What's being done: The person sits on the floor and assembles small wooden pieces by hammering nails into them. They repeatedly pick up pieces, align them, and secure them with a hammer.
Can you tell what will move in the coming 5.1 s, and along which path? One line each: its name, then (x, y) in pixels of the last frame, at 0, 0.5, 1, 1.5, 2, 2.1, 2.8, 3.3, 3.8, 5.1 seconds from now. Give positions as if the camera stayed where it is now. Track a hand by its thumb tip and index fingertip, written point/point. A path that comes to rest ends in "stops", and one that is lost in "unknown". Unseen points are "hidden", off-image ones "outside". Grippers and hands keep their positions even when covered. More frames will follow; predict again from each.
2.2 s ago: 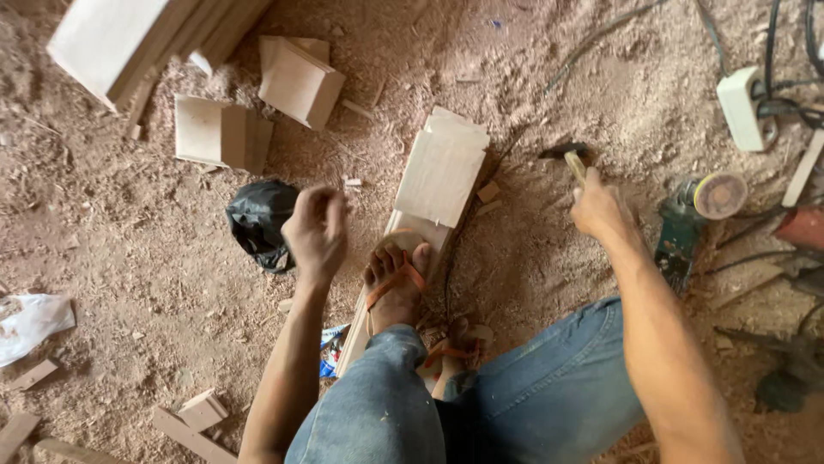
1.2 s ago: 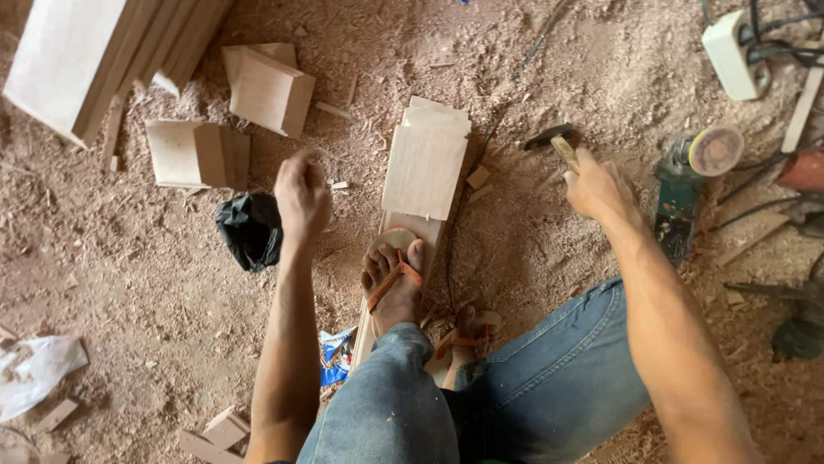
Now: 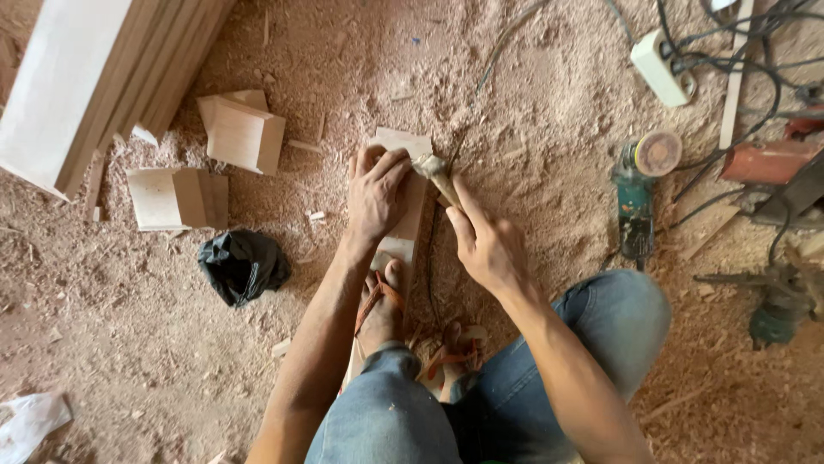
wooden-handled hammer: (448, 188) (445, 214) (471, 175) (478, 185) (476, 186) (473, 187) (455, 185) (459, 188) (417, 162) (362, 182)
left hand: (410, 173)/(412, 157) (404, 184)/(409, 167) (398, 190)/(403, 175) (235, 295)/(235, 292) (241, 292)/(243, 295) (234, 299)/(236, 300) (228, 264)/(238, 268) (323, 163)/(324, 164) (323, 165)/(323, 158) (343, 177)/(340, 161)
right hand: (455, 214)/(462, 179) (449, 221)/(450, 187) (475, 200)/(481, 169) (485, 205)/(483, 183) (480, 201)/(479, 178) (477, 202)/(476, 179) (459, 201)/(461, 178) (461, 202)/(466, 174) (415, 192)/(418, 154) (384, 214)/(379, 179)

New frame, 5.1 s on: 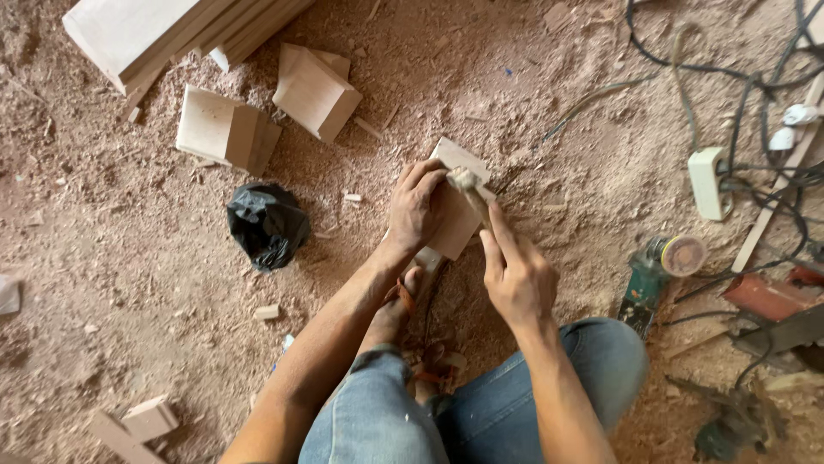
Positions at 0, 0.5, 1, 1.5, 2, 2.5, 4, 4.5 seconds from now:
wooden-handled hammer: (479, 204) (474, 202) (521, 196) (520, 218) (508, 216) (517, 224) (504, 237) (504, 237)
small square wooden piece: (451, 219) (451, 219) (457, 215) (467, 274) (508, 374) (459, 237) (454, 165) (449, 170)
small metal nail: hidden hidden (484, 201) (500, 260) (540, 361) (483, 201) hidden hidden
left hand: (442, 186)/(447, 171) (438, 189)/(449, 171) (450, 183)/(450, 167) (473, 239)/(466, 224) (531, 339)/(526, 315) (451, 203)/(449, 192) (445, 151)/(433, 130) (463, 143)/(456, 116)
right hand: (487, 241)/(500, 208) (490, 238)/(501, 207) (517, 225)/(537, 197) (513, 240)/(512, 228) (505, 238)/(520, 209) (496, 238)/(524, 204) (455, 191)/(477, 168) (463, 192)/(472, 173)

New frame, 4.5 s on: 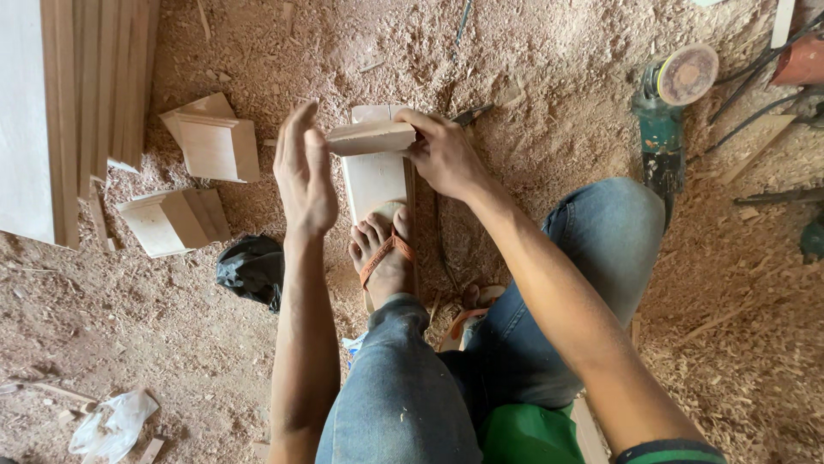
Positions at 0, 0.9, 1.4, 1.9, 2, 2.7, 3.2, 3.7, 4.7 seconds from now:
wooden-handled hammer: (476, 150) (476, 150) (476, 150) (480, 155) (477, 145) (420, 58) outside (430, 89) (416, 86)
small square wooden piece: (372, 138) (397, 137) (399, 136) (389, 138) (388, 136) (388, 92) (398, 98) (401, 114) (381, 111)
left hand: (330, 133)/(321, 100) (379, 142)/(385, 127) (374, 142)/(382, 131) (378, 142)/(380, 133) (379, 141)/(380, 134) (380, 132)/(383, 131) (382, 134)/(384, 131) (385, 133)/(383, 132) (336, 118)/(345, 106)
right hand: (399, 149)/(397, 124) (410, 153)/(410, 120) (412, 148)/(413, 112) (449, 140)/(454, 119) (469, 147)/(480, 132) (445, 69)/(419, 51) (477, 5)/(460, 13) (455, 98)/(426, 80) (427, 116)/(419, 85)

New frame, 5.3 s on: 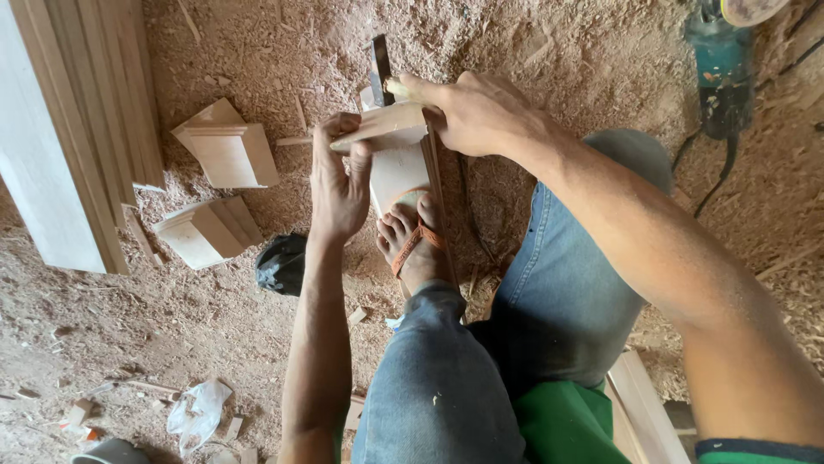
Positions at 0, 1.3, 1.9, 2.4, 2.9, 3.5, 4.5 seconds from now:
wooden-handled hammer: (402, 88) (416, 94) (383, 52) outside (348, 7) (381, 101) hidden
small square wooden piece: (382, 128) (380, 134) (392, 135) (380, 122) (376, 136) (389, 140) (396, 143)
left hand: (358, 141)/(351, 125) (363, 150)/(352, 123) (351, 160)/(362, 141) (350, 155)/(361, 139) (347, 162)/(355, 143) (358, 162)/(363, 146) (353, 159)/(363, 136)
right hand: (446, 120)/(408, 80) (435, 117)/(411, 82) (414, 73)/(393, 44) outside/(411, 14) (382, 24)/outside (413, 108)/(396, 102) (410, 77)/(389, 75)

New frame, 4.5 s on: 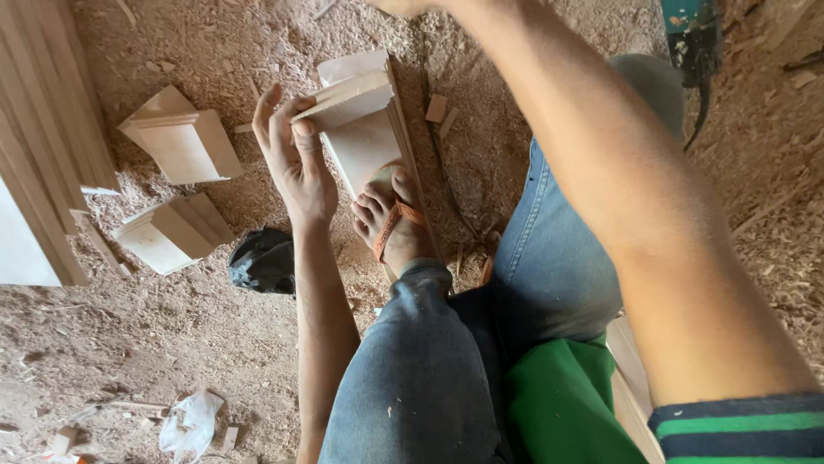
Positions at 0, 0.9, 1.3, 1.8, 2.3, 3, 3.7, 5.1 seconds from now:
wooden-handled hammer: hidden (344, 13) outside outside (333, 46) (433, 23) outside outside
small square wooden piece: (345, 102) (344, 97) (350, 95) (355, 99) (352, 86) (347, 98) (312, 55) outside
long wooden plank: (381, 187) (381, 187) (381, 187) (381, 187) (381, 187) (381, 187) (385, 199) (140, 309)
left hand: (298, 121)/(310, 99) (305, 117)/(311, 95) (310, 119)/(315, 97) (315, 121)/(317, 97) (312, 116)/(312, 91) (299, 142)/(302, 118) (360, 223)/(362, 212) (211, 286)/(71, 307)
right hand: (352, 29)/(333, 31) outside/(355, 2) outside outside (311, 15)/(291, 7) (486, 36)/(455, 19) (548, 5)/(539, 6) outside

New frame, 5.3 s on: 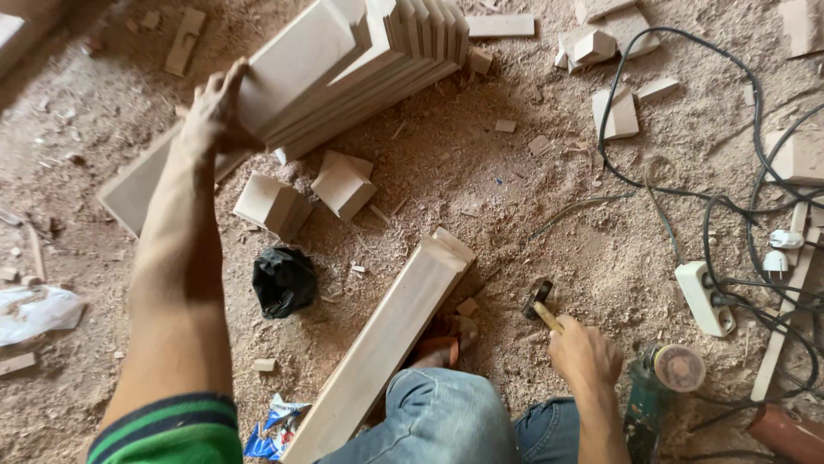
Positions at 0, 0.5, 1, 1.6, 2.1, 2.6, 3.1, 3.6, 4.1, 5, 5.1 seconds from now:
wooden-handled hammer: (548, 317) (550, 311) (554, 312) (549, 313) (547, 315) (547, 296) (557, 294) (560, 298) (594, 280) (518, 295) (511, 296)
small square wooden piece: (345, 15) (382, 31) hidden hidden hidden hidden hidden hidden hidden hidden hidden
long wooden plank: (229, 122) (250, 95) (240, 118) (240, 118) (240, 118) (240, 118) (240, 118) (240, 118) (240, 118) hidden hidden
small metal nail: hidden hidden hidden hidden hidden hidden hidden (290, 289) (423, 284) (473, 300) (470, 303)
left hand: (265, 152)/(241, 63) (290, 118)/(279, 50) (279, 249)/(282, 258) (296, 272)/(290, 265) (299, 296)/(303, 290) (303, 274)/(301, 274) (296, 275)/(294, 274) (272, 284)/(273, 285) (409, 283)/(415, 282) (459, 297)/(470, 287) (457, 299)/(468, 272)
right hand: (560, 331)/(560, 331) (556, 325)/(560, 320) (557, 324)/(565, 315) (558, 326)/(557, 322) (556, 323)/(564, 330) (555, 306)/(560, 316) (565, 308)/(570, 303) (565, 310)/(573, 301) (556, 299)/(556, 296) (488, 299)/(483, 303) (484, 302)/(478, 305)

